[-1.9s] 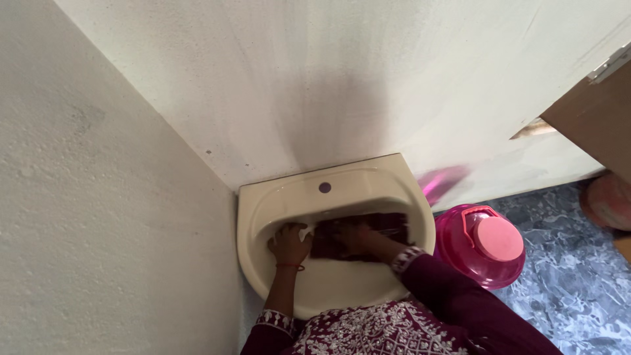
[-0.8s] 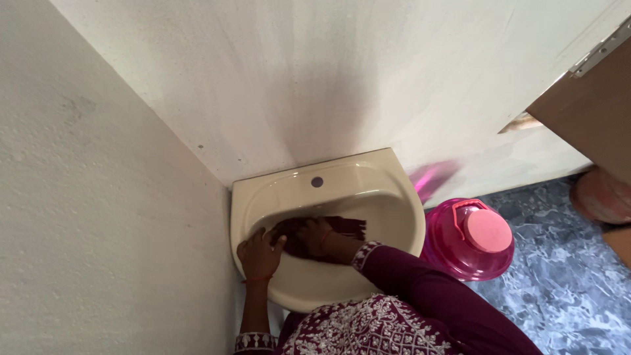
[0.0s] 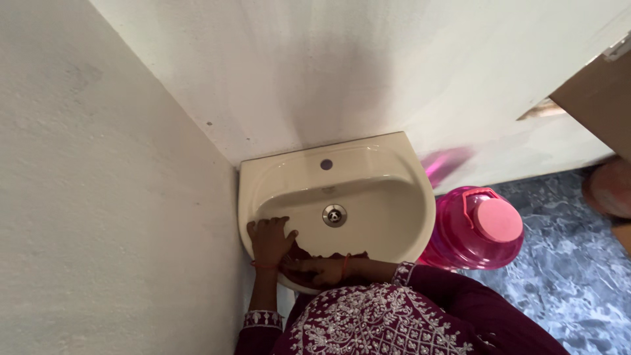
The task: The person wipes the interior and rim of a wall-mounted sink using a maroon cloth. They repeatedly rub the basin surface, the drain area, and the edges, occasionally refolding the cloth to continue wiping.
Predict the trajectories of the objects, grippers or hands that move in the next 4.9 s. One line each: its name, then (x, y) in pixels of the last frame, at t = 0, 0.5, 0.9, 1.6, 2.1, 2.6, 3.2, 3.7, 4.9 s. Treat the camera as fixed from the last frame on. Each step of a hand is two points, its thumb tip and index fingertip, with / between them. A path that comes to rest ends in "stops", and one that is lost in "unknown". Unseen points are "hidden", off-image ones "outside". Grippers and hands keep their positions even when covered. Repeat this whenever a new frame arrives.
maroon cloth: (315, 266) (386, 207) (318, 235) (368, 245) (332, 228) (376, 227) (320, 228) (378, 224) (339, 211)
right hand: (316, 284)/(288, 266) (370, 224)/(363, 206) (308, 267)/(291, 254) (364, 269)/(362, 266) (314, 241)/(310, 225) (365, 245)/(363, 225) (312, 252)/(299, 235) (375, 246)/(366, 221) (346, 226)/(323, 211)

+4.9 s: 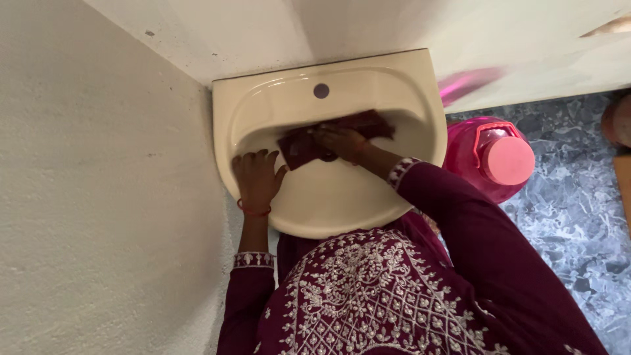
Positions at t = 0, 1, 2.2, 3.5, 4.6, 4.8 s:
maroon cloth: (333, 137) (367, 96) (393, 99) (263, 102) (324, 101) (263, 113)
left hand: (287, 167)/(273, 153) (282, 147)/(254, 127) (286, 153)/(264, 129) (274, 148)/(243, 127) (276, 147)/(248, 124) (272, 147)/(241, 126)
right hand: (340, 154)/(315, 135) (366, 124)/(380, 85) (378, 122)/(410, 96) (253, 132)/(245, 92) (307, 108)/(325, 72) (249, 130)/(242, 97)

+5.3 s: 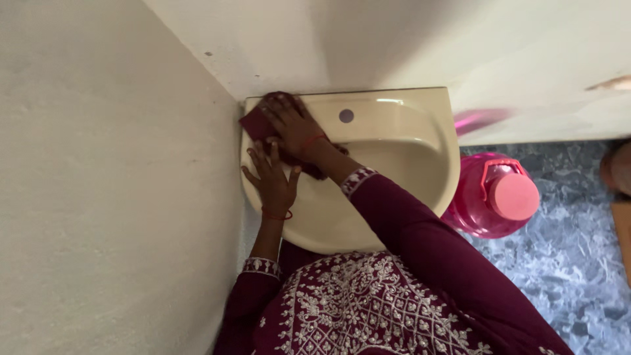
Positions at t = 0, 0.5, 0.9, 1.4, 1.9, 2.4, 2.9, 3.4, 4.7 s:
maroon cloth: (283, 131) (413, 121) (424, 164) (419, 134) (425, 156) (426, 204) (388, 234) (364, 231) (318, 217)
left hand: (299, 167)/(272, 144) (301, 166)/(282, 144) (305, 169)/(285, 147) (307, 177)/(286, 149) (306, 180)/(287, 151) (307, 181)/(287, 153) (307, 199)/(290, 172) (350, 246)/(337, 198) (358, 302)/(364, 267)
right hand: (268, 139)/(263, 105) (414, 103)/(439, 81) (436, 152)/(467, 136) (427, 112)/(459, 101) (439, 136)/(459, 138) (430, 199)/(468, 173) (391, 246)/(396, 225) (377, 254)/(362, 242) (310, 252)/(295, 213)

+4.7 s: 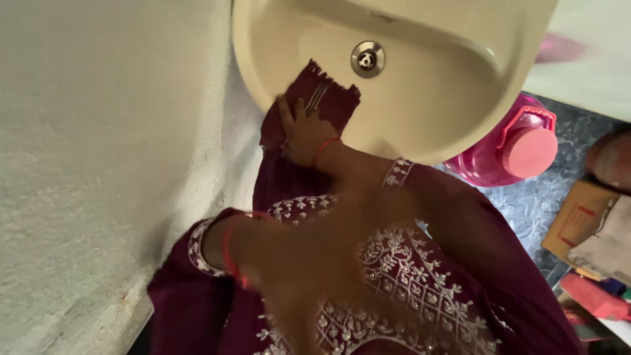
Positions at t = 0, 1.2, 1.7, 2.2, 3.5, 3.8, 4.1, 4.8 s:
maroon cloth: (308, 110) (271, 50) (315, 114) (329, 120) (357, 74) (324, 68) (359, 65) (320, 119)
left hand: (334, 236)/(360, 198) outside outside (302, 101)/(287, 70) (291, 93)/(273, 47) (293, 76)/(268, 32) (291, 87)/(269, 43) (311, 38)/outside
right hand: (283, 146)/(282, 94) (229, 53)/outside (296, 167)/(288, 106) (307, 161)/(297, 120) (326, 109)/(321, 68) (277, 99)/(271, 57) (318, 86)/(317, 46) (298, 152)/(284, 122)

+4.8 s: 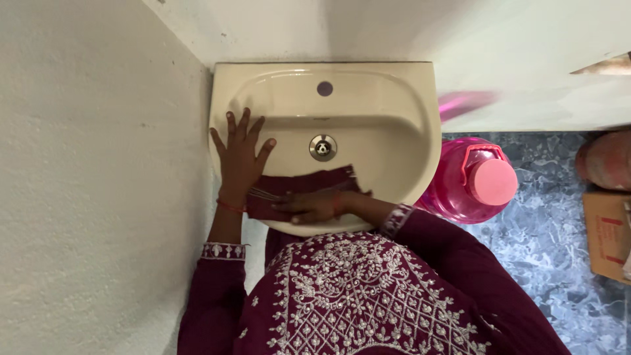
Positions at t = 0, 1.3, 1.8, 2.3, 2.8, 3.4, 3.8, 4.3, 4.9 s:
maroon cloth: (301, 193) (282, 102) (279, 108) (369, 93) (275, 96) (383, 90) (358, 110) (285, 131) (404, 140)
left hand: (274, 141)/(260, 119) (266, 125)/(236, 95) (261, 122)/(230, 96) (269, 124)/(245, 98) (264, 122)/(232, 94) (264, 125)/(245, 102) (265, 128)/(238, 101) (267, 134)/(246, 107) (269, 134)/(251, 111)
right hand: (292, 224)/(275, 205) (285, 110)/(282, 83) (280, 120)/(262, 109) (363, 102)/(387, 77) (249, 124)/(246, 95) (358, 91)/(382, 72) (336, 126)/(350, 101) (274, 152)/(265, 143) (388, 152)/(384, 139)

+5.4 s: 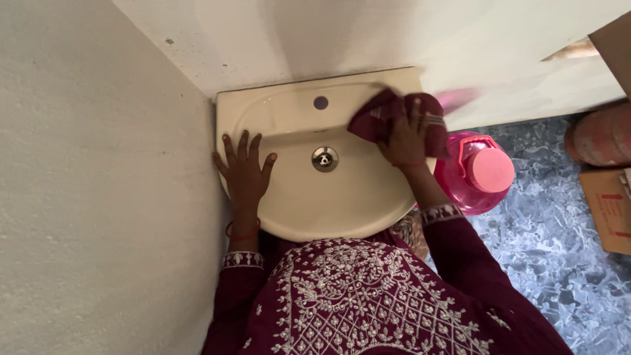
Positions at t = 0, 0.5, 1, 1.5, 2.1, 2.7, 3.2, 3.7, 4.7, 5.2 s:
maroon cloth: (396, 121) (335, 121) (395, 113) (366, 144) (363, 150) (359, 163) (371, 95) (339, 123) (383, 102) (377, 101)
right hand: (379, 138)/(396, 106) (323, 147)/(316, 129) (409, 130)/(411, 111) (375, 126)/(396, 97) (366, 150)/(360, 133) (357, 177)/(355, 164) (415, 77)/(416, 75) (355, 161)/(357, 152) (374, 133)/(376, 111) (376, 108)/(389, 88)

